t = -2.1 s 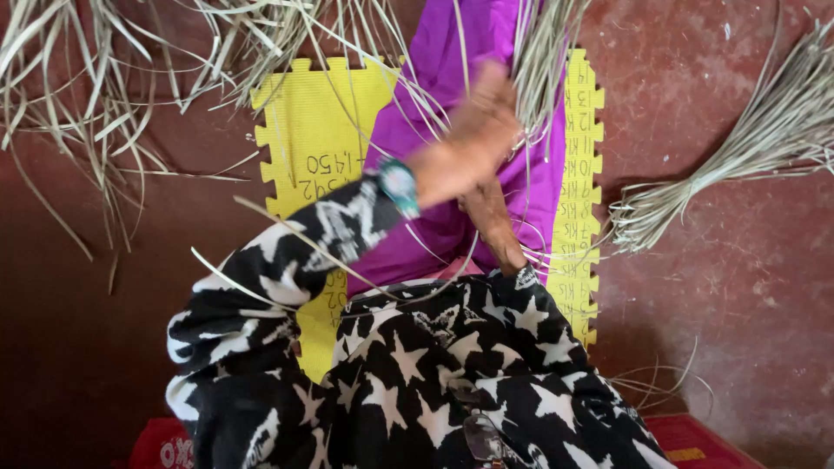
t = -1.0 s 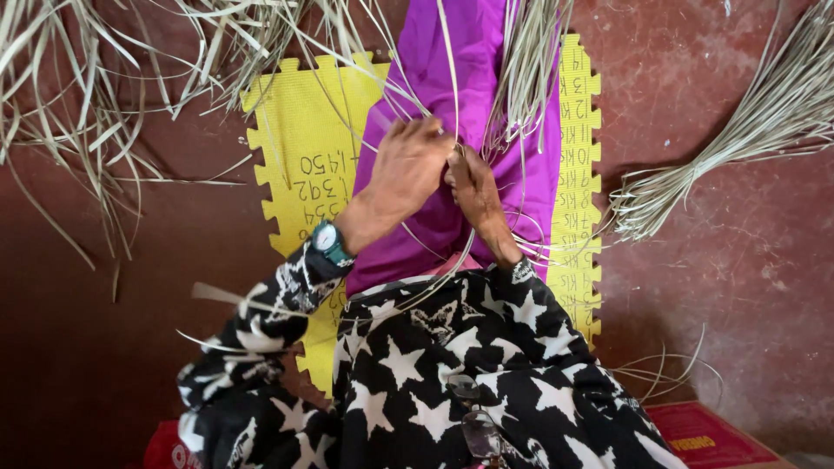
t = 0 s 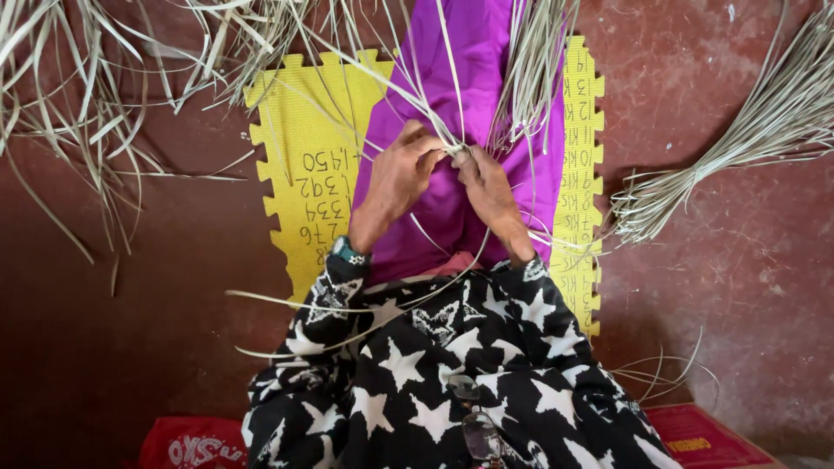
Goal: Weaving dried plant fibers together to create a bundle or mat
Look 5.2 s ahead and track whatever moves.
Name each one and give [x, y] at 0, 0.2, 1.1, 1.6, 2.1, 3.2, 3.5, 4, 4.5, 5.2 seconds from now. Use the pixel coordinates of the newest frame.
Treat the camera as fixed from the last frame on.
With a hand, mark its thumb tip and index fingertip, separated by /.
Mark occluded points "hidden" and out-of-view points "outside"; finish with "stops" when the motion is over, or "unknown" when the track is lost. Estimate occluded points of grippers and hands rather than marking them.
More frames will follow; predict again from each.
right hand: [459, 153]/[451, 163] [456, 152]/[443, 162] [457, 149]/[448, 158] [465, 151]/[465, 142] [427, 134]/[427, 133] [480, 168]/[468, 172] [471, 156]/[460, 156] [456, 162]/[460, 153] [456, 159]/[457, 156] [447, 140]/[441, 143]

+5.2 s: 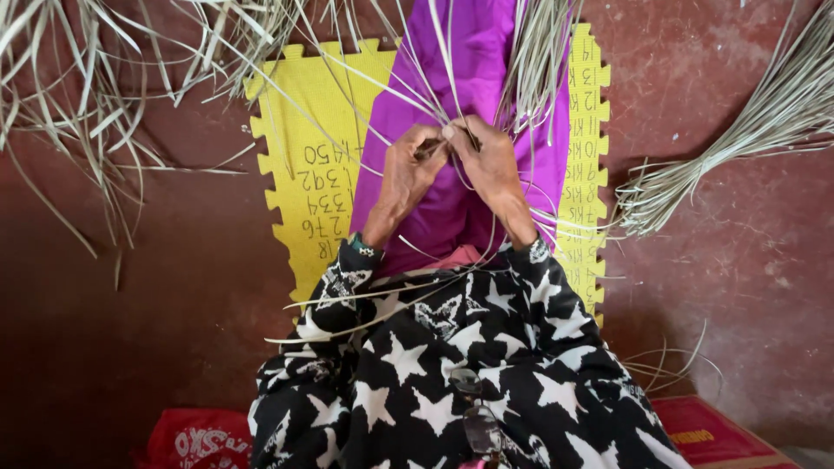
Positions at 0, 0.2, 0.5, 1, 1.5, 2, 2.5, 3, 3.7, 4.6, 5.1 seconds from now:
left hand: [442, 149]/[442, 146] [446, 146]/[445, 143] [447, 147]/[445, 145] [446, 146]/[441, 149] [448, 144]/[448, 133] [455, 148]/[449, 145] [450, 150]/[447, 146] [451, 146]/[443, 147] [452, 147]/[444, 151] [455, 143]/[444, 148] [460, 144]/[448, 146]
right hand: [450, 135]/[443, 138] [447, 136]/[444, 143] [450, 133]/[450, 126] [438, 119]/[442, 115] [480, 147]/[470, 152] [474, 152]/[467, 163] [462, 153]/[462, 145] [463, 154]/[467, 151] [458, 140]/[451, 143] [463, 163]/[465, 159] [514, 205]/[531, 179]

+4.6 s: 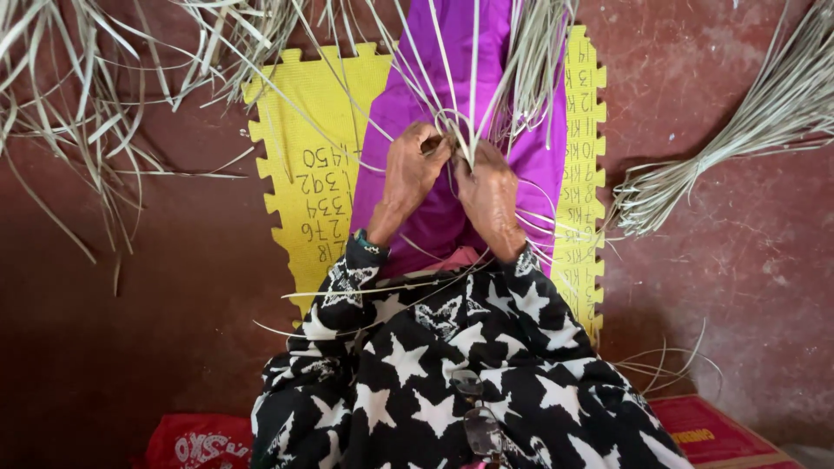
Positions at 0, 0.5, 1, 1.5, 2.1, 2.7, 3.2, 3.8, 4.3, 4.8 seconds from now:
woven piece of dried fiber strips: [453, 142] [455, 137] [442, 136] [442, 134] [465, 136] [449, 166] [457, 161] [453, 147] [456, 146] [456, 139]
left hand: [452, 143]/[440, 148] [457, 144]/[444, 146] [442, 145]/[433, 147] [440, 141]/[432, 141] [470, 170]/[451, 177] [415, 38]/[414, 38] unknown
right hand: [459, 163]/[462, 158] [511, 205]/[528, 178] [444, 167]/[452, 166] [446, 154]/[436, 165] [449, 155]/[436, 167] [451, 177]/[442, 187] [458, 173]/[447, 181] [451, 155]/[442, 165] [513, 155]/[517, 157] [525, 146]/[524, 148]

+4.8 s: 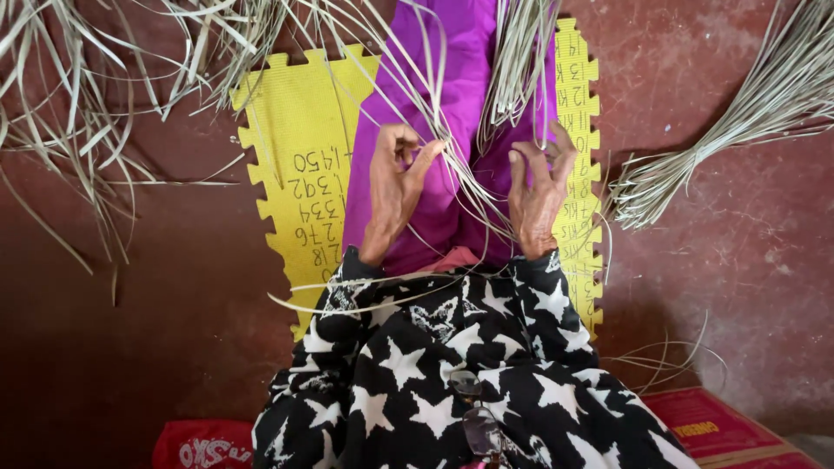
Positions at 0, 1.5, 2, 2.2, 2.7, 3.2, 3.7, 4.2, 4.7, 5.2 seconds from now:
woven piece of dried fiber strips: [443, 141] [438, 143] [438, 142] [433, 142] [429, 142] [427, 136] [428, 140] [429, 142] [432, 146] [435, 147]
single dried fiber strip: [543, 98] [425, 143] [419, 150] [420, 144] [420, 144] hidden hidden hidden hidden hidden
left hand: [438, 145]/[417, 142] [429, 155]/[427, 141] [435, 147]/[435, 146] [430, 149]/[428, 148] [425, 151]/[424, 149] [428, 151]/[426, 147] [427, 158]/[427, 153] [424, 156]/[430, 149] [430, 155]/[430, 150] [440, 155]/[429, 154]
right hand: [513, 145]/[512, 147] [462, 143]/[456, 140] [446, 137]/[444, 136] [444, 140]/[451, 121] [443, 156]/[430, 143] [433, 165]/[419, 132] [438, 151]/[426, 139] [439, 160]/[432, 153] [439, 161]/[430, 153] [432, 149]/[424, 127]

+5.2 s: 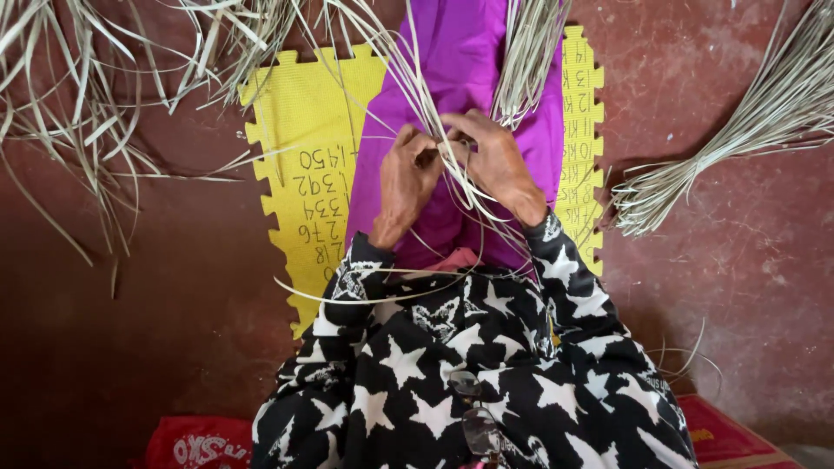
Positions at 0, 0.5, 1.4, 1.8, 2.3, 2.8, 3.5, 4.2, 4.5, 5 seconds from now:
woven piece of dried fiber strips: [443, 146] [440, 143] [441, 141] [436, 144] [449, 145] [454, 152] [451, 147] [450, 146] [456, 159] [456, 145]
left hand: [448, 154]/[437, 153] [436, 150]/[438, 149] [451, 157]/[445, 153] [438, 158]/[434, 151] [452, 148]/[441, 151] [456, 151]/[448, 155] [446, 146]/[444, 144] [461, 130]/[450, 118] [440, 39]/[449, 33] [398, 97]/[356, 81]
right hand: [441, 147]/[434, 126] [457, 161]/[448, 155] [455, 146]/[439, 136] [430, 166]/[420, 159] [458, 135]/[459, 130] [462, 193]/[464, 205] [443, 175]/[435, 170] [459, 160]/[445, 177] [477, 173]/[449, 185] [459, 148]/[445, 166]

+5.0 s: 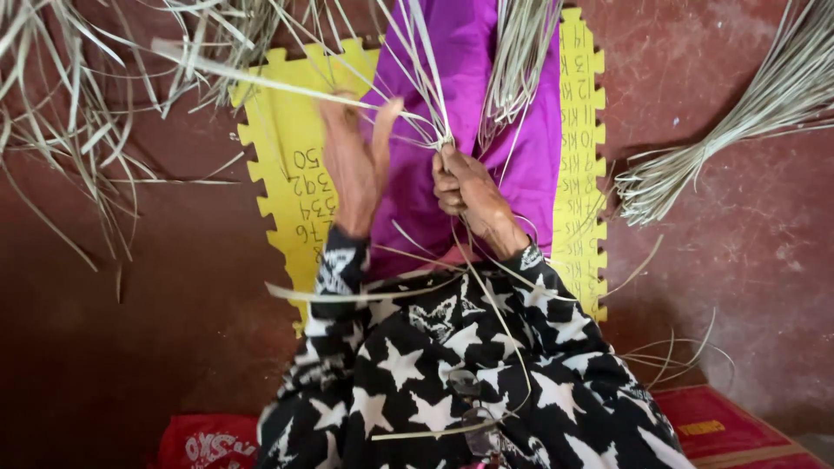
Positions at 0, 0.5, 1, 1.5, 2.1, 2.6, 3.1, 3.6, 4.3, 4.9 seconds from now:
woven piece of dried fiber strips: [444, 142] [435, 134] [435, 134] [432, 136] [434, 140] [427, 137] [425, 142] [430, 146] [427, 143] [424, 137]
single dried fiber strip: hidden hidden hidden hidden hidden [488, 114] [449, 87] [423, 108] [444, 130] [439, 128]
left hand: [380, 95]/[336, 81] [422, 145]/[426, 140] [437, 136]/[427, 139] [433, 136]/[418, 143] [440, 142]/[425, 141] [427, 122]/[420, 145] [420, 166]/[406, 172] [429, 167]/[434, 133] [422, 158]/[407, 143] [419, 148]/[417, 140]
right hand: [448, 145]/[434, 164] [438, 143]/[425, 158] [433, 146]/[426, 160] [494, 221]/[510, 249] [491, 120]/[497, 106] [483, 125]/[484, 130] [467, 141]/[450, 132] [446, 167]/[438, 161] [432, 144]/[430, 140] [430, 136]/[426, 135]

